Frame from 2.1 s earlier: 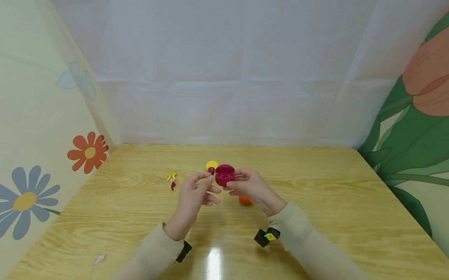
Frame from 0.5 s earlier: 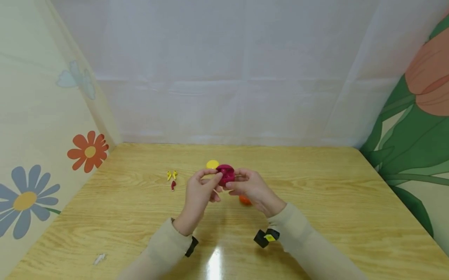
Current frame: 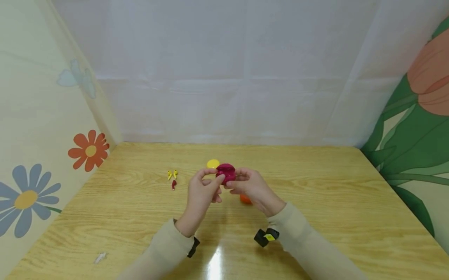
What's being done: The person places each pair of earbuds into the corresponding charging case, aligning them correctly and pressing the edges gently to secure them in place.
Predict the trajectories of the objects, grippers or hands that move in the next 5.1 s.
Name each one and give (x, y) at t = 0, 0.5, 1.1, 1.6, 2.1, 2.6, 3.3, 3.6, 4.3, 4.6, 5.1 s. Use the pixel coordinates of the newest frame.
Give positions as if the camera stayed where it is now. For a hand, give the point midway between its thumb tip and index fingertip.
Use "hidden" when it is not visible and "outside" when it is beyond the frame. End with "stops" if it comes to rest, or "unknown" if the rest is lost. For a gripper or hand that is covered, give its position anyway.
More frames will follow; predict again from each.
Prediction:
left hand: (224, 174) (211, 177) (194, 182) (187, 183) (181, 185) (175, 187) (174, 189) (177, 190) (179, 189) (179, 190) (184, 185)

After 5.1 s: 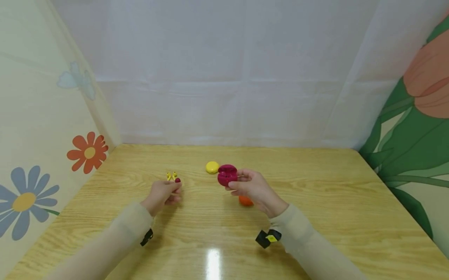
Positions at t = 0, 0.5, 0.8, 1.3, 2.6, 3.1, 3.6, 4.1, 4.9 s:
magenta earbud: (177, 181) (183, 174) (184, 171) (192, 170) (217, 171) (221, 170) (225, 172) hidden hidden
left hand: (183, 187) (188, 181) (188, 178) (196, 175) (220, 177) (226, 175) (231, 177) (233, 177) (236, 175)

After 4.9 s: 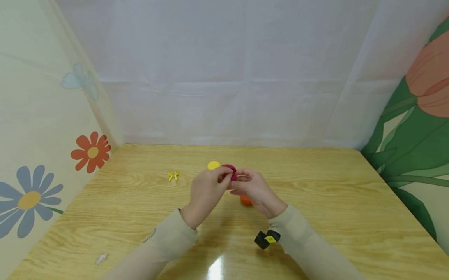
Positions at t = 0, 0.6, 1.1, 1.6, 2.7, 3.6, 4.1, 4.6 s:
magenta round charging case: (229, 173) (229, 173) (231, 176) (233, 177) (243, 176) (248, 174) stops
left hand: (236, 175) (225, 167) (228, 174) (230, 174) (240, 176) (245, 174) (248, 175) (249, 176)
right hand: (232, 180) (235, 178) (237, 180) (238, 179) (251, 176) (257, 173) stops

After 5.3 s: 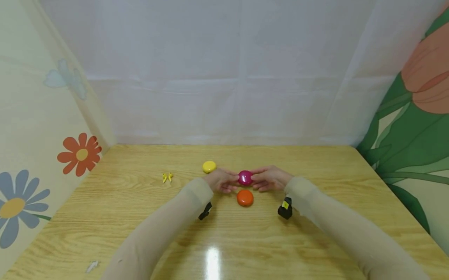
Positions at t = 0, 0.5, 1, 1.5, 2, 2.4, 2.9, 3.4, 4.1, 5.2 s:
left hand: (243, 178) (242, 179) (242, 180) (238, 179) (221, 175) (208, 172) (202, 168) (202, 166) (208, 166) (208, 165)
right hand: (254, 177) (253, 178) (252, 180) (255, 178) (256, 174) (253, 169) (239, 163) (223, 165) (218, 167) (216, 164)

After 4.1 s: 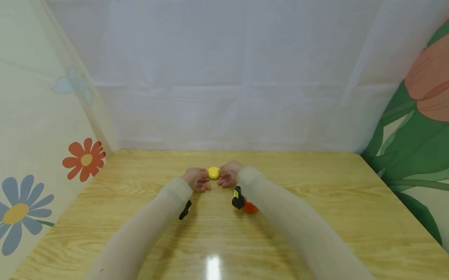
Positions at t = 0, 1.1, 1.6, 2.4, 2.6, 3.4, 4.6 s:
yellow round charging case: (214, 173) (214, 168) (217, 169) (223, 172) (224, 173) (228, 179) (230, 184)
left hand: (213, 172) (212, 170) (215, 173) (221, 173) (222, 173) (229, 173) (229, 176)
right hand: (223, 172) (221, 170) (224, 172) (228, 178) (230, 177) (232, 184) (233, 192)

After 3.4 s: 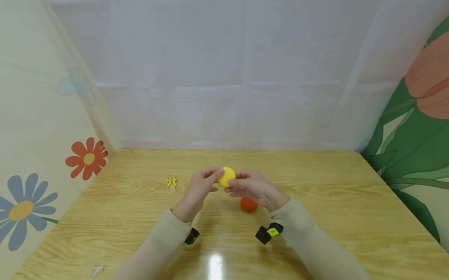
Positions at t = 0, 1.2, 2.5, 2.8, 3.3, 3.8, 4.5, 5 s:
yellow round charging case: (227, 177) (228, 182) (234, 183) stops
left hand: (227, 172) (228, 175) (188, 188) (179, 190) (169, 189) stops
right hand: (230, 182) (232, 190) (237, 190) stops

